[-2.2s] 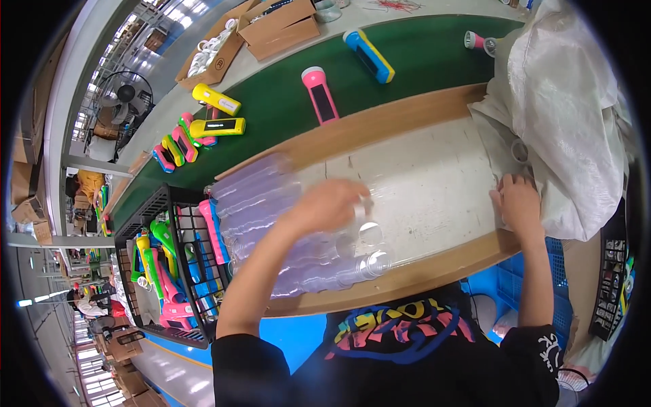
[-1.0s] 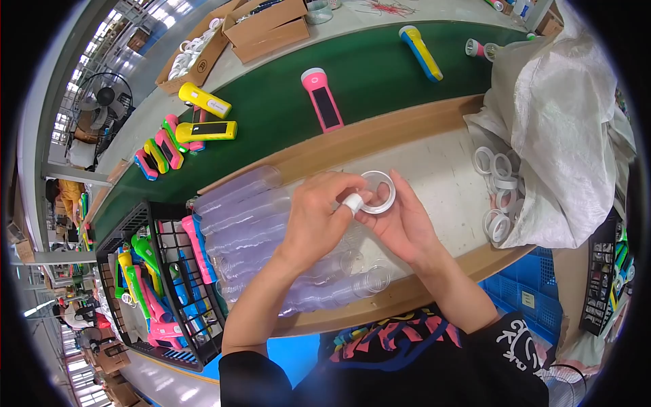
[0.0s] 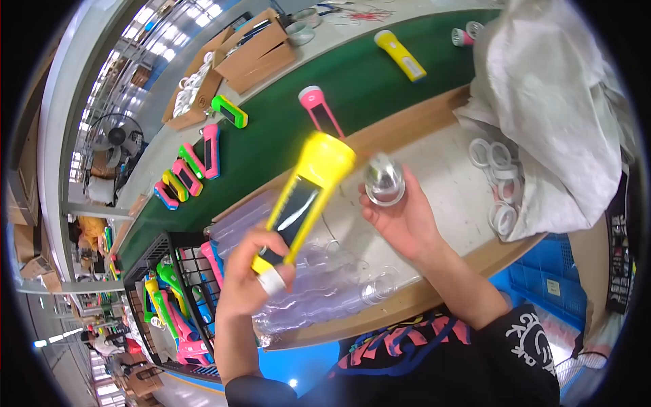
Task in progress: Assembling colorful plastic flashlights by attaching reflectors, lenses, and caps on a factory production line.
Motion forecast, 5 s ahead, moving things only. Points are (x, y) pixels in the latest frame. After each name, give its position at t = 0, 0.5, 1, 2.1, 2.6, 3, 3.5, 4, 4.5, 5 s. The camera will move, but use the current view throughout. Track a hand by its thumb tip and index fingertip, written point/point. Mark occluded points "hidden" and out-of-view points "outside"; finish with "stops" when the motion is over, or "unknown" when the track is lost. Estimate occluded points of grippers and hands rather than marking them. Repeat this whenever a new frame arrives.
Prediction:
yellow and green flashlight: (303, 203) (338, 263) (377, 312) (430, 313) (389, 276) (401, 271) (398, 259) (320, 115) (357, 96) (357, 96)
white ring cap: (384, 187) (380, 190) (418, 268) (446, 239) (398, 207) (408, 212) (414, 212) (312, 80) (346, 68) (346, 68)
white ring cap: hidden hidden hidden hidden hidden hidden hidden (482, 149) (370, 204) (353, 210)
clear round lens: hidden hidden hidden hidden hidden hidden hidden hidden (332, 244) (352, 210)
left hand: (290, 271)/(277, 250) (307, 324)/(324, 304) (334, 324)/(339, 266) (422, 354)/(430, 315) (384, 308)/(398, 278) (408, 308)/(403, 277) (404, 291)/(387, 268) (293, 161)/(283, 138) (319, 237)/(321, 223) (344, 208)/(345, 193)
right hand: (401, 167)/(372, 170) (408, 173)/(378, 171) (442, 278)/(397, 225) (483, 261)/(455, 247) (435, 204)/(409, 199) (416, 221)/(401, 204) (420, 223)/(407, 195) (482, 167)/(487, 157) (378, 223)/(366, 191) (362, 228)/(354, 182)

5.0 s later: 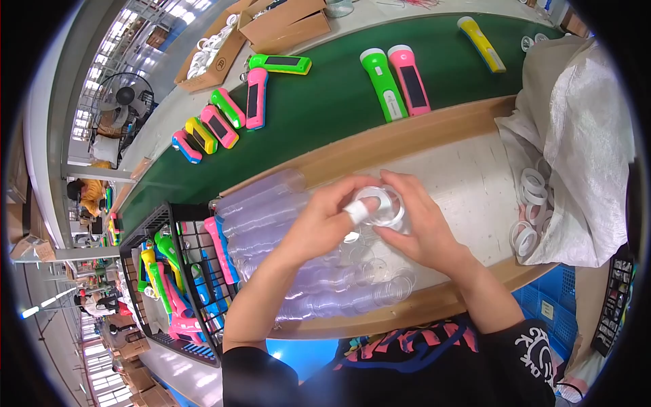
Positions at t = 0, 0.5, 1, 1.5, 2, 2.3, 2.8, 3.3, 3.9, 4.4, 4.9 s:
green and yellow flashlight: (280, 64) (280, 62) (330, 104) (330, 262) (409, 382) outside (435, 321) (425, 266) (440, 256) (447, 296) (438, 298)
white ring cap: (378, 207) (393, 193) (417, 164) (407, 186) (440, 275) (470, 338) (463, 272) (453, 227) (455, 230) (457, 232) (469, 256)
clear round lens: (376, 206) (392, 195) (418, 164) hidden hidden hidden hidden hidden hidden hidden hidden
left hand: (369, 202)/(371, 185) (308, 63)/(291, 56) (282, 166)/(274, 147) (242, 303)/(259, 224) (315, 346)/(345, 312) (348, 356)/(368, 308) (366, 314)/(382, 261) (362, 291)/(398, 257) (388, 280)/(423, 250) (419, 314)/(428, 282) (423, 309)/(413, 280)
right hand: (384, 226)/(386, 176) (391, 221)/(388, 168) (407, 188)/(431, 134) (407, 215)/(424, 157) (423, 288)/(420, 227) (463, 370)/(431, 322) (472, 240)/(417, 232) (454, 200)/(417, 199) (463, 195)/(437, 210) (479, 238)/(454, 205) (482, 273)/(478, 255)

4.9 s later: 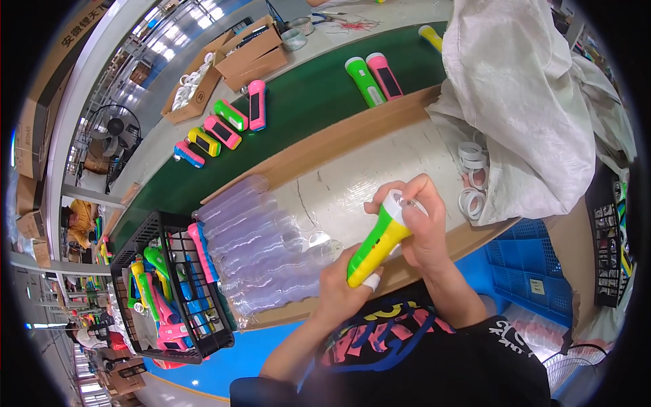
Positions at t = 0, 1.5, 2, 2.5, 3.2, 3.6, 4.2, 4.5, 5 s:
green and yellow flashlight: (378, 242) (321, 96) (326, 87) (313, 109) (280, 222) (351, 227) (375, 214) (374, 185) (364, 200)
white ring cap: (403, 209) (318, 71) (340, 57) (334, 70) (278, 168) (358, 177) (388, 174) (388, 148) (379, 164)
white ring cap: hidden (358, 171) (360, 173) (351, 188) (337, 202) stops
left hand: (382, 275)/(367, 250) (310, 127)/(302, 122) (319, 103)/(318, 92) (268, 127)/(314, 128) (269, 246)/(304, 231) (383, 291)/(379, 245) (388, 289)/(383, 251) (382, 251)/(372, 215) (379, 267)/(368, 228)
right hand: (406, 208)/(404, 200) (377, 156)/(364, 172) (380, 160)/(355, 170) (364, 173)/(351, 183) (338, 169)/(337, 164) (384, 181)/(364, 170) (406, 191)/(393, 187) (401, 159)/(389, 154) (379, 182)/(378, 167)

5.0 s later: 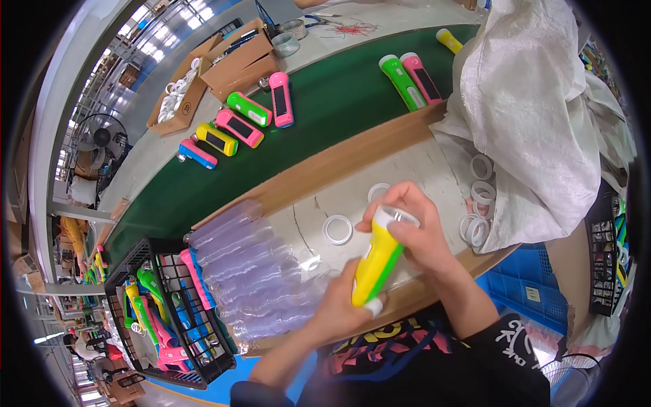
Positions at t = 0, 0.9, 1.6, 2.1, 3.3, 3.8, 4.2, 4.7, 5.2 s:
green and yellow flashlight: (379, 260) (303, 123) stops
pink and blue flashlight: (281, 99) (281, 99) (257, 108) (319, 237) (374, 273) (386, 251) (393, 247) (394, 257) (380, 261)
pink flashlight with black panel: (239, 127) (242, 121) (260, 120) stops
white ring cap: (396, 219) (303, 95) stops
white ring cap: (338, 229) (338, 224) (352, 191) (358, 195) hidden (432, 227) (440, 220) (440, 220) (418, 214)
left hand: (383, 299)/(371, 259) (280, 142)/(277, 138) (257, 133)/(254, 120) (236, 285)/(239, 249) (321, 288)/(360, 264) (322, 280)/(358, 249) (342, 276)/(370, 246) (369, 294)/(354, 246) (329, 260)/(357, 269)
right hand: (388, 223)/(387, 202) (342, 244)/(335, 221) (349, 221)/(347, 176) (348, 217)/(360, 160) (379, 199)/(358, 213) (403, 184)/(376, 191) (414, 176)/(378, 190) (422, 178)/(390, 185) (417, 189)/(387, 179)

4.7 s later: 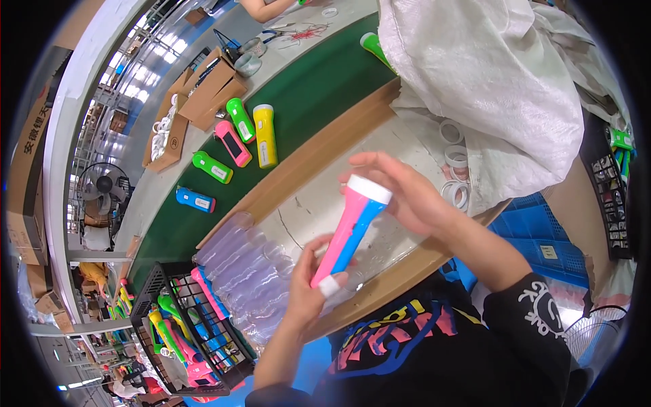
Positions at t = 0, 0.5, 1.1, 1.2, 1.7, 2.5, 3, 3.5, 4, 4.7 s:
green and yellow flashlight: (265, 136) (265, 136) (265, 136) (261, 131) (245, 160) (366, 144) (358, 143) (333, 224) (336, 272) (358, 252)
pink and blue flashlight: (346, 234) (338, 241) (270, 112) (326, 84) stops
white ring cap: (262, 108) (262, 108) (262, 108) (260, 101) (245, 109) (386, 97) (371, 98) (320, 176) (343, 254) (356, 209)
white ring cap: (369, 188) (346, 188) (292, 92) (304, 70) stops
left hand: (348, 276)/(332, 234) (314, 252)/(342, 256) (277, 147)/(258, 141) (266, 148)/(262, 141) (242, 200)/(277, 190) (369, 214)/(338, 169) (372, 209)/(347, 177) (372, 267)/(358, 240) (385, 285)/(375, 250) (398, 284)/(381, 266)
right hand: (375, 156)/(350, 169) (372, 167)/(345, 165) (351, 205)/(341, 184) (359, 204)/(348, 185) (357, 204)/(348, 182) (389, 172)/(348, 136) (383, 150)/(361, 112) (350, 178)/(329, 166) (357, 292)/(322, 227) (365, 208)/(357, 186)

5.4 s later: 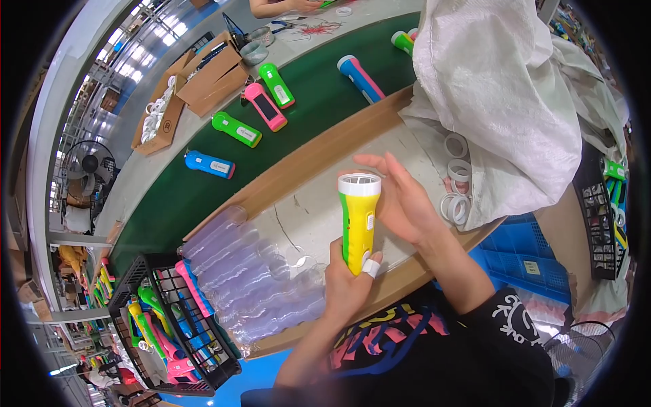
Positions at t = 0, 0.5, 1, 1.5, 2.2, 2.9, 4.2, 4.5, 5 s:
green and yellow flashlight: (358, 224) (361, 231) (362, 224) (357, 275) (329, 235) (356, 186) (348, 90) stops
green and pink flashlight: (277, 85) (277, 85) (277, 85) (277, 85) (277, 85) (277, 85) (187, 177) (192, 186) (204, 221)
pink flashlight with black panel: (264, 106) (264, 106) (264, 106) (264, 106) (264, 106) (264, 106) (164, 194) (173, 222) (173, 222)
white ring cap: (360, 183) (361, 189) (366, 183) (357, 230) (320, 192) (368, 154) (351, 64) stops
white ring cap: (353, 193) (353, 193) (353, 193) (353, 193) (353, 193) (353, 193) (353, 193) (353, 193) (325, 244)
left hand: (379, 255)/(353, 239) (378, 265)/(346, 235) (381, 255)/(356, 231) (389, 315)/(380, 290) (362, 261)/(352, 245) (363, 224)/(331, 198) (195, 205)/(179, 193) (202, 213)/(185, 203) (216, 266)/(207, 239)
right hand: (390, 155)/(358, 159) (376, 164)/(348, 174) (358, 183)/(348, 177) (363, 242)/(339, 218) (355, 176)/(330, 177) (388, 151)/(366, 145) (321, 253)/(307, 237) (302, 261)/(297, 245) (342, 220)/(342, 214)

